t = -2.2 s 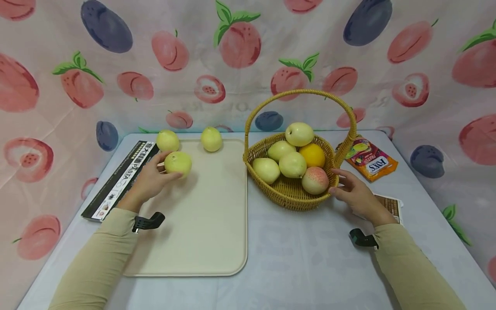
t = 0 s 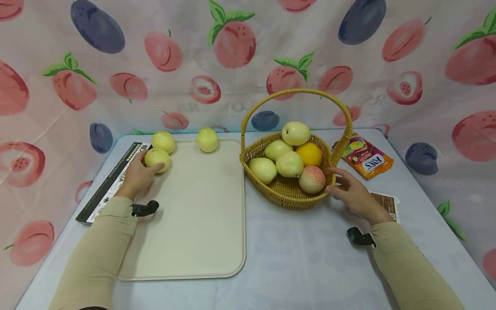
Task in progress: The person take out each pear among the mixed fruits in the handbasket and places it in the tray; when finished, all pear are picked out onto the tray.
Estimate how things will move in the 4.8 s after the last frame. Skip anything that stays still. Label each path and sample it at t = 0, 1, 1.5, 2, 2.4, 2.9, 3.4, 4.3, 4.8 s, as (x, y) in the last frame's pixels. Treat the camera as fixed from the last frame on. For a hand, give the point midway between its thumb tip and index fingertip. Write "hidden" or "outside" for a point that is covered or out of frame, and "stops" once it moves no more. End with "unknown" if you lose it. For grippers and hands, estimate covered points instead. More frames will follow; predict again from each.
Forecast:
pale yellow pear: (289, 164) (289, 164) (289, 164) (289, 164) (289, 164) (289, 164) (289, 164) (286, 172) (286, 174)
pale yellow pear: (263, 171) (263, 171) (263, 171) (263, 171) (263, 171) (263, 171) (260, 166) (259, 161) (259, 161)
left hand: (157, 156) (169, 149) (206, 161) (243, 171) (263, 167) (282, 163) (293, 162) (296, 171) (295, 176)

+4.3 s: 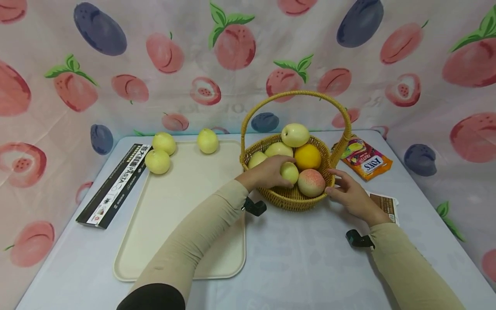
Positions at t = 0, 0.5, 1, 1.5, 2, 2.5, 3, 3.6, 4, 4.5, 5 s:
pale yellow pear: (286, 173) (285, 175) (286, 176) (286, 180) (289, 186) (288, 185) (285, 181) (263, 174) (266, 172) stops
left hand: (295, 172) (295, 177) (295, 174) (298, 173) (301, 179) (302, 187) (299, 177) (279, 171) (277, 167) (276, 169) (271, 166)

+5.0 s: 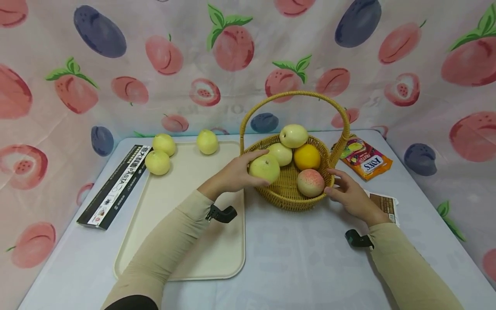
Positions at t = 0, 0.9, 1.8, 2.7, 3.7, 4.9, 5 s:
pale yellow pear: (264, 170) (222, 169) (205, 167) (206, 165) (204, 164) (207, 159) (207, 159)
left hand: (270, 166) (227, 165) (210, 161) (211, 160) (206, 158) (207, 153) (207, 153)

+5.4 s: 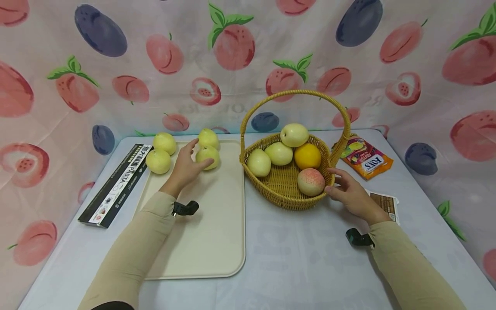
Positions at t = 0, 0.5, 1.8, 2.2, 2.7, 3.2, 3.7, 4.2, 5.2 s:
pale yellow pear: (259, 163) (259, 163) (259, 163) (260, 163) (262, 166) (265, 167) (264, 167) (267, 170) (269, 172)
left hand: (208, 149) (235, 167) (279, 155) (277, 150) (277, 149) (278, 154) (280, 157) (279, 160) (282, 169)

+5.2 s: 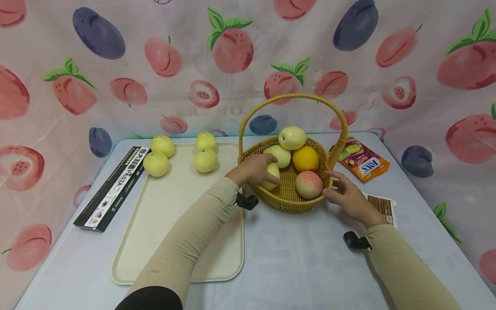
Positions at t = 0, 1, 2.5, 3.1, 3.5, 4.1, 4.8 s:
pale yellow pear: (267, 175) (270, 169) (261, 176) (241, 181) (219, 184) (189, 183) (168, 185)
left hand: (280, 171) (279, 161) (267, 172) (245, 177) (224, 182) (194, 179) (173, 178)

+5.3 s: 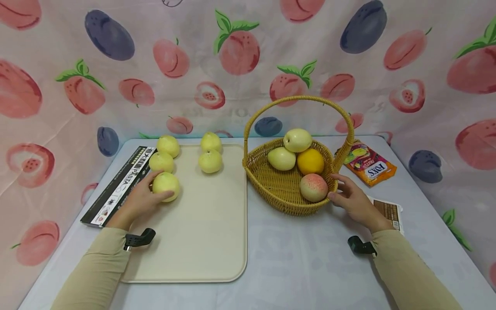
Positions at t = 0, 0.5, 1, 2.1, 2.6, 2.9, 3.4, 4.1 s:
pale yellow pear: (166, 187) (161, 185) (156, 184) stops
left hand: (170, 180) (164, 179) (160, 178) (157, 177) (157, 176) stops

